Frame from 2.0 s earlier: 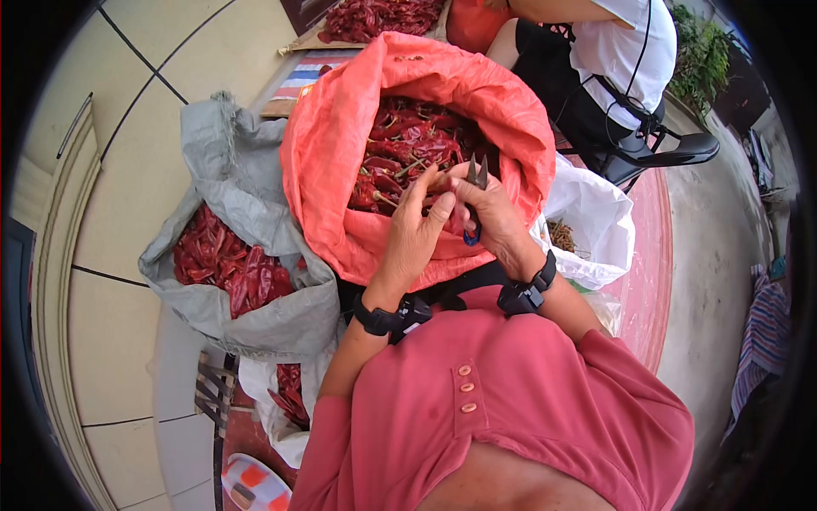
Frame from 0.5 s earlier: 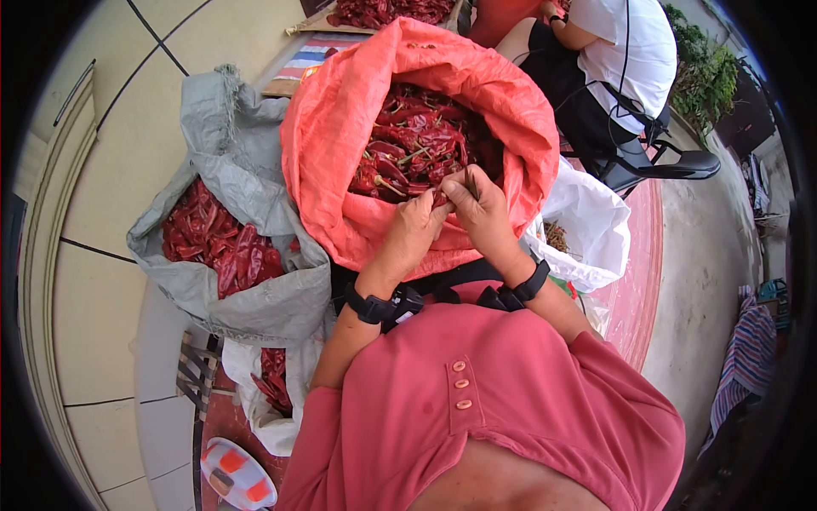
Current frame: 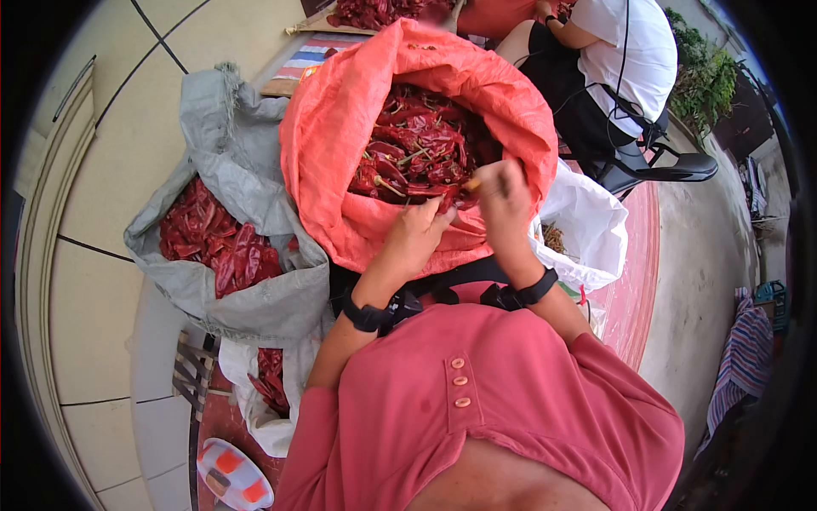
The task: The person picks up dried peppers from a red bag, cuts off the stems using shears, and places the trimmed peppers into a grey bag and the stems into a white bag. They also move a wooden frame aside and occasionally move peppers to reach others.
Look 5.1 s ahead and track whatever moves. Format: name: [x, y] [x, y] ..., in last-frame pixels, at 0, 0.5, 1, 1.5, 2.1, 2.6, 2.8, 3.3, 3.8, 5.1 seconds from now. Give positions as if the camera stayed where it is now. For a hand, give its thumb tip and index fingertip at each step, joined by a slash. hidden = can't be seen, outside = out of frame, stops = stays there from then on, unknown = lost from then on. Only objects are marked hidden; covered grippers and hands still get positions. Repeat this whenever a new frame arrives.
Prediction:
small blue-handled shears: [502, 185] [497, 175] [492, 164] [488, 154] [461, 170] [441, 183] [438, 187] [452, 180] [468, 171] hidden
dried red pepper: hidden hidden hidden [444, 152] [423, 182] [415, 182] [412, 182] [436, 191] [440, 187] hidden
left hand: [451, 210]/[442, 210] [237, 238]/[204, 209] [410, 217]/[410, 206] [440, 165]/[428, 141] [418, 188]/[409, 178] [412, 195]/[409, 191] [412, 197]/[411, 197] [431, 192]/[429, 187] [431, 179]/[435, 194] [285, 244]/[273, 232]
right hand: [481, 170]/[480, 177] [571, 182]/[575, 177] [438, 161]/[439, 151] [457, 150]/[461, 141] [430, 170]/[425, 165] [425, 182]/[426, 178] [423, 187]/[422, 183] [438, 173]/[448, 190] [445, 171]/[448, 175] [513, 149]/[514, 151]

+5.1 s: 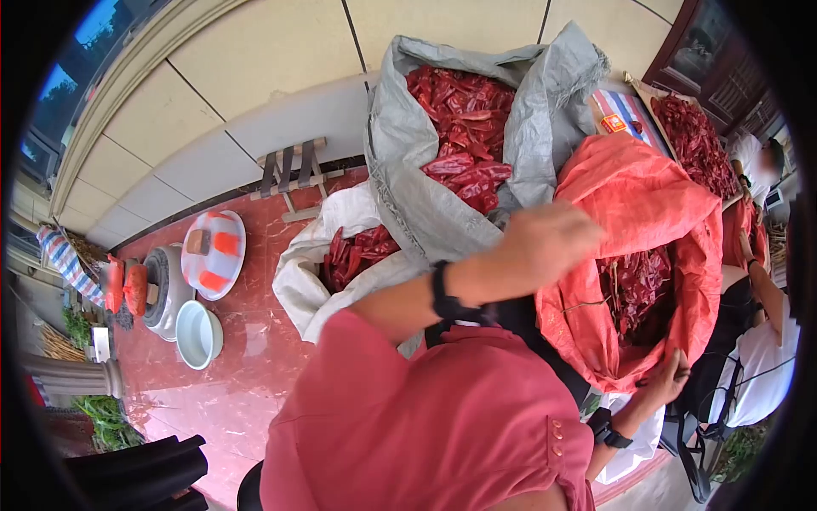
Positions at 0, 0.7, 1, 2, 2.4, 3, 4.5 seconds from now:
wooden folding stool frame with dark straps: [294, 176] [294, 176] [294, 176] [292, 189] [283, 207] [299, 199] [227, 81]
left hand: [585, 249]/[596, 238] [315, 191]/[315, 187] [323, 200]/[321, 190] [295, 198]/[296, 204] [297, 214]/[305, 220] [319, 223]/[326, 223] [273, 162]/[274, 146]
right hand: [679, 353]/[677, 353] [632, 393]/[633, 393] [635, 376]/[638, 377] [640, 422]/[641, 424] [614, 463]/[614, 461] [622, 471]/[624, 477] [660, 305]/[670, 287]

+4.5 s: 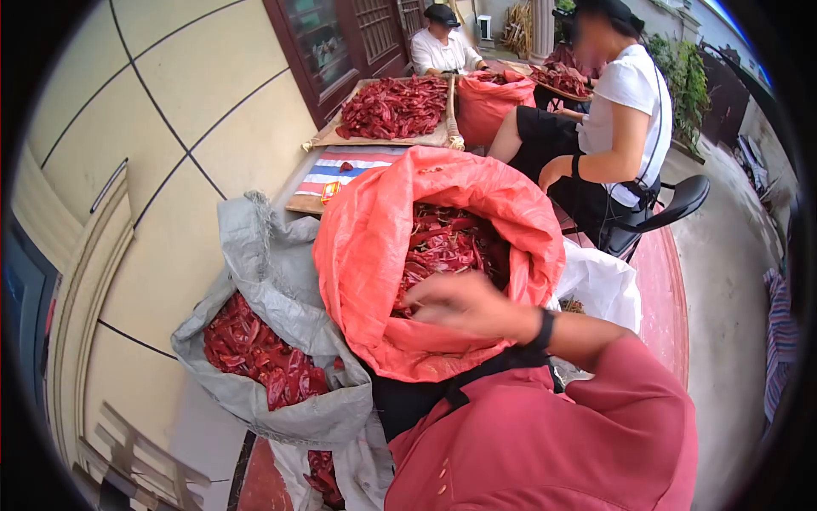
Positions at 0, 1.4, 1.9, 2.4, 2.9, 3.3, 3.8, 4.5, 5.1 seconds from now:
small blue-handled shears: hidden hidden [508, 201] [500, 189] [495, 234] [489, 276] [496, 311] [497, 303] [498, 295]
wooden folding stool frame with dark straps: [140, 470] [453, 121] [455, 109] [451, 122] [463, 145] stops
dried red pepper: hidden hidden hidden hidden [446, 281] [449, 276] [411, 320] hidden hidden
dried red pepper: hidden hidden hidden hidden hidden hidden hidden [421, 308] [444, 307]
pepper stem: hidden hidden hidden hidden hidden hidden hidden [408, 303] [456, 295]
left hand: [207, 494]/[198, 484] [426, 187]/[425, 189] [421, 197]/[402, 183] [417, 348]/[412, 331] [340, 295]/[339, 283] [407, 307]/[401, 289] [402, 322]/[397, 310] [312, 359]/[302, 347] [459, 307]/[446, 287]
right hand: [420, 320]/[410, 302] [479, 203]/[476, 187] [485, 160]/[489, 162] [485, 145]/[485, 153] [454, 290]/[453, 269] [466, 280]/[467, 275] [472, 303]/[467, 307] [426, 310]/[428, 302] [469, 299]/[466, 295]

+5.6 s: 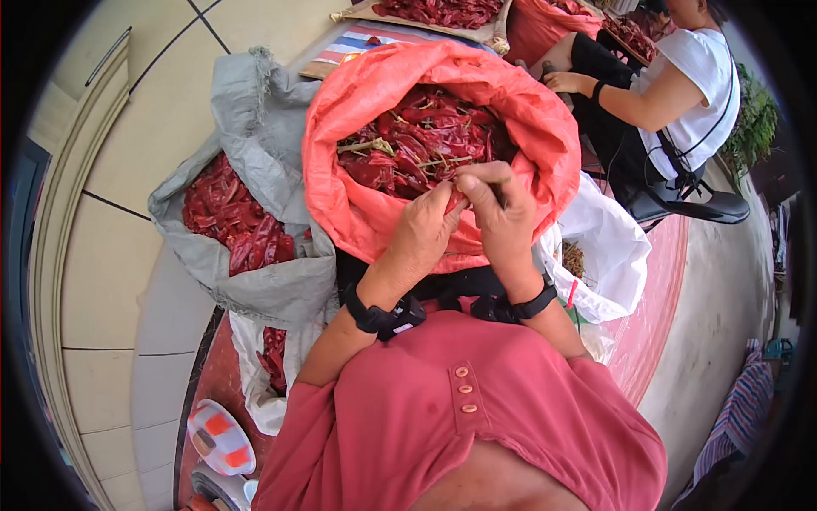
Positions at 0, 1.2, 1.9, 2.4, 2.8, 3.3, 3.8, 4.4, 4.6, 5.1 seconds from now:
small blue-handled shears: [498, 194] [473, 171] [490, 207] [478, 200] [468, 217] [471, 232] [464, 233] [454, 233] [447, 227] [438, 232]
dried red pepper: hidden hidden [448, 196] [428, 200] [436, 213] [448, 228] [438, 229] [423, 228] [426, 230] [418, 231]
left hand: [463, 207]/[454, 189] [235, 192]/[215, 170] [410, 201]/[416, 194] [433, 199]/[431, 174] [444, 215]/[451, 215] [455, 233]/[457, 235] [441, 228]/[456, 221] [419, 224]/[428, 222] [423, 225]/[433, 222] [424, 232]/[428, 225]
right hand: [462, 181]/[464, 176] [464, 176]/[471, 168] [466, 201]/[461, 186] [448, 201]/[447, 187] [439, 206]/[441, 201] [455, 194]/[450, 201] [577, 215]/[591, 215] [440, 242]/[455, 230] [437, 246]/[446, 226] [429, 246]/[440, 226]

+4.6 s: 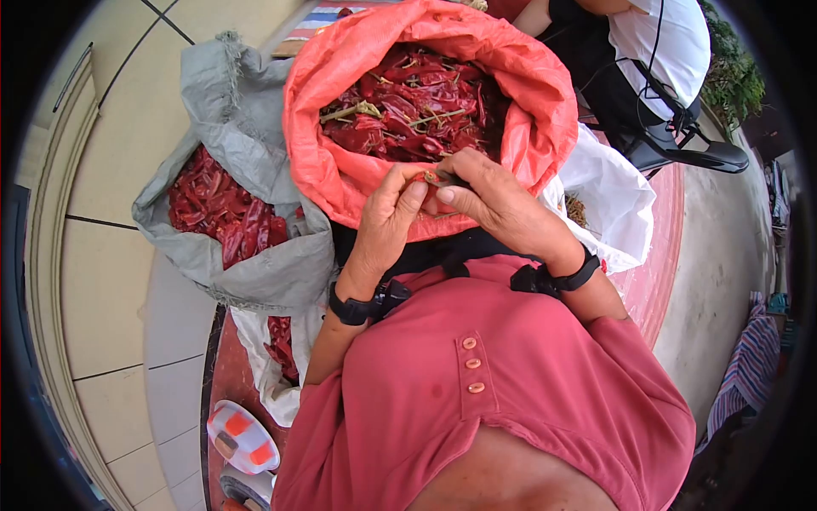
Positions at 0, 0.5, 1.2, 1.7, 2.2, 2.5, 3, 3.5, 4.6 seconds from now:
small blue-handled shears: [451, 180] [441, 187] [433, 180] [492, 122] [459, 109] [499, 101] [507, 103] [509, 98] [502, 106]
dried red pepper: [426, 187] [418, 189] [420, 186] [271, 160] hidden hidden hidden hidden hidden
dried red pepper: hidden hidden hidden hidden hidden [448, 102] [441, 101] [432, 111] [447, 132]
left hand: [424, 181]/[433, 177] [425, 190]/[428, 183] [430, 187]/[436, 188] [271, 168]/[270, 153] [329, 174]/[321, 152] [409, 143]/[401, 102] [449, 125]/[444, 73] [447, 126]/[441, 87] [454, 140]/[454, 132]
right hand: [443, 202]/[448, 180] [432, 204]/[442, 181] [424, 193]/[441, 181] [467, 130]/[478, 123] [446, 111]/[458, 108] [469, 94]/[474, 93] [467, 103]/[467, 96] [467, 103]/[469, 93] [456, 102]/[467, 108]

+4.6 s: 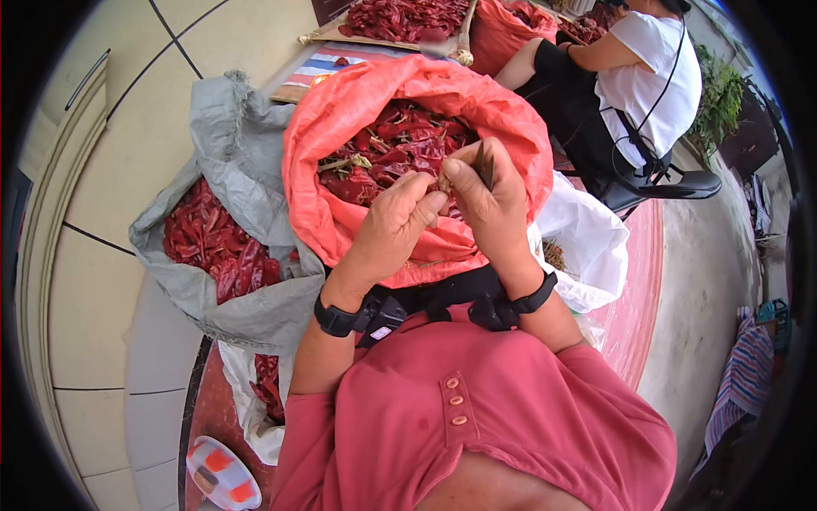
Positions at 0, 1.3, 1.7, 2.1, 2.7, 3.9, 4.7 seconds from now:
small blue-handled shears: [484, 166] hidden hidden hidden [488, 203] [556, 183] [545, 248]
dried red pepper: hidden hidden hidden hidden [442, 191] [386, 202] hidden
left hand: [443, 196]/[442, 189] [233, 196]/[236, 182] [361, 199]/[365, 183] [410, 204]/[411, 195] [429, 196]/[428, 193] [398, 201]/[396, 186] [400, 177]/[408, 165]
right hand: [445, 164]/[454, 168] [580, 165]/[577, 168] [541, 238]/[547, 235] [545, 233]/[550, 234] [464, 211]/[464, 181] [533, 165]/[534, 162] [552, 238]/[553, 239]

